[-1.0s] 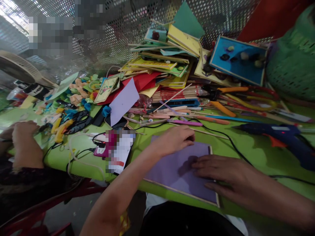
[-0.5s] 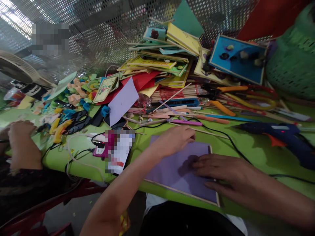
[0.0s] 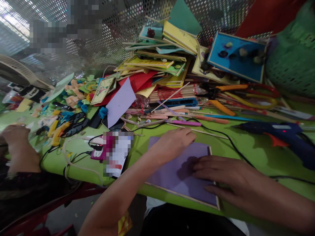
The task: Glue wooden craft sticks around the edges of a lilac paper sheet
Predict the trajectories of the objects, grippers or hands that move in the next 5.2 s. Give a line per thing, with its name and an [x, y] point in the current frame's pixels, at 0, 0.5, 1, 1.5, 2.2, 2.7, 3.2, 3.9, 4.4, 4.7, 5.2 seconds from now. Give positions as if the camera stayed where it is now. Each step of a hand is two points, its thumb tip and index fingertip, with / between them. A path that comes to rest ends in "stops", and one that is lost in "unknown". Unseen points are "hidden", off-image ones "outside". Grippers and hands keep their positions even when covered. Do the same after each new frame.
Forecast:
left hand: [188, 141]/[190, 142] [189, 141]/[190, 142] [187, 139]/[189, 140] [188, 138]/[189, 139] [188, 141]/[189, 142] [185, 138]/[188, 139] [189, 137]/[190, 138] [187, 137]/[189, 137] [188, 135]/[189, 135] [186, 134]/[188, 135] [185, 133]/[188, 134]

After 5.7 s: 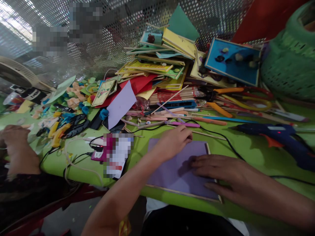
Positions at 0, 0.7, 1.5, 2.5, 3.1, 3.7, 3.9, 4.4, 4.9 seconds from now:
left hand: [188, 139]/[190, 141] [185, 134]/[187, 135] [178, 133]/[182, 134] [182, 138]/[183, 139] [174, 135]/[176, 138] [154, 169]/[167, 172] [134, 223]/[148, 205] [238, 217]/[216, 178] [225, 190]/[209, 177]
right hand: [207, 181]/[190, 175] [206, 181]/[189, 176] [207, 181]/[189, 176] [205, 181]/[190, 177] [205, 180]/[189, 177] [209, 179]/[191, 177] [205, 173]/[191, 169] [198, 141]/[191, 143] [196, 142]/[196, 145]

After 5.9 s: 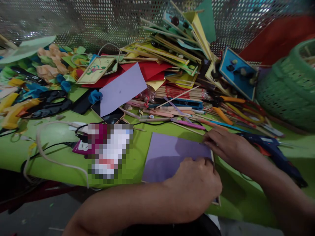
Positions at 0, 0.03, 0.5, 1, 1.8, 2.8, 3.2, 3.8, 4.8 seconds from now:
left hand: [213, 186]/[206, 175] [213, 186]/[207, 175] [215, 184]/[207, 170] [212, 179]/[202, 165] [209, 176]/[203, 162] [210, 176]/[202, 164] [208, 174]/[203, 160] [208, 174]/[203, 162] [210, 176]/[203, 164]
right hand: [205, 141]/[204, 144] [205, 142]/[203, 144] [203, 144]/[202, 147] [205, 142]/[203, 145] [202, 141]/[204, 145] [207, 144]/[207, 148] [210, 145]/[210, 148] [216, 144]/[218, 147] [212, 142]/[206, 139]

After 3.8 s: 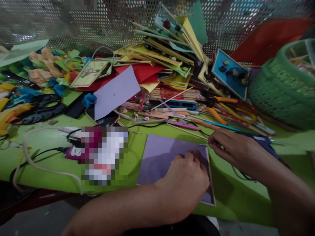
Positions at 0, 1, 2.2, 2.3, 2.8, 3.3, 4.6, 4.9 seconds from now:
left hand: [203, 175]/[198, 163] [206, 177]/[198, 165] [205, 178]/[203, 164] [205, 179]/[204, 166] [205, 178]/[206, 167] stops
right hand: [210, 145]/[212, 148] [206, 143]/[201, 140] [192, 141]/[188, 141] [186, 139]/[182, 142] [180, 139]/[181, 144] [179, 139]/[180, 142] [177, 138]/[179, 139] [178, 137]/[179, 139]

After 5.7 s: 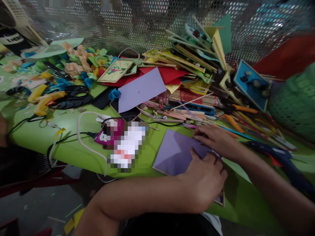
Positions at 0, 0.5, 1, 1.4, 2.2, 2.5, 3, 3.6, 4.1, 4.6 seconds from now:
right hand: [195, 136]/[194, 139] [194, 137]/[194, 139] [196, 137]/[194, 139] [196, 134]/[195, 138] [194, 135]/[195, 138] [195, 135]/[194, 139] [195, 135]/[195, 138] [196, 137]/[194, 137] [199, 134]/[200, 137] [193, 140]/[193, 141]

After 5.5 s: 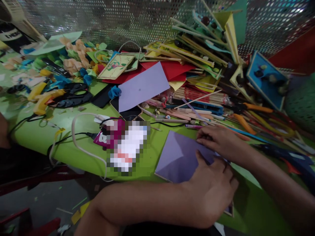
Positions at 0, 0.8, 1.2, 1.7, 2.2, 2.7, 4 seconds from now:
left hand: [226, 187]/[227, 179] [229, 187]/[229, 177] [230, 190]/[228, 177] [227, 187]/[227, 179] [232, 190]/[227, 178] [228, 186]/[227, 176] [228, 185]/[226, 177]
right hand: [198, 139]/[198, 141] [199, 141]/[199, 141] [199, 138]/[199, 140] [200, 139]/[198, 142] [201, 139]/[200, 142] [202, 141]/[200, 143] [204, 140]/[202, 142]

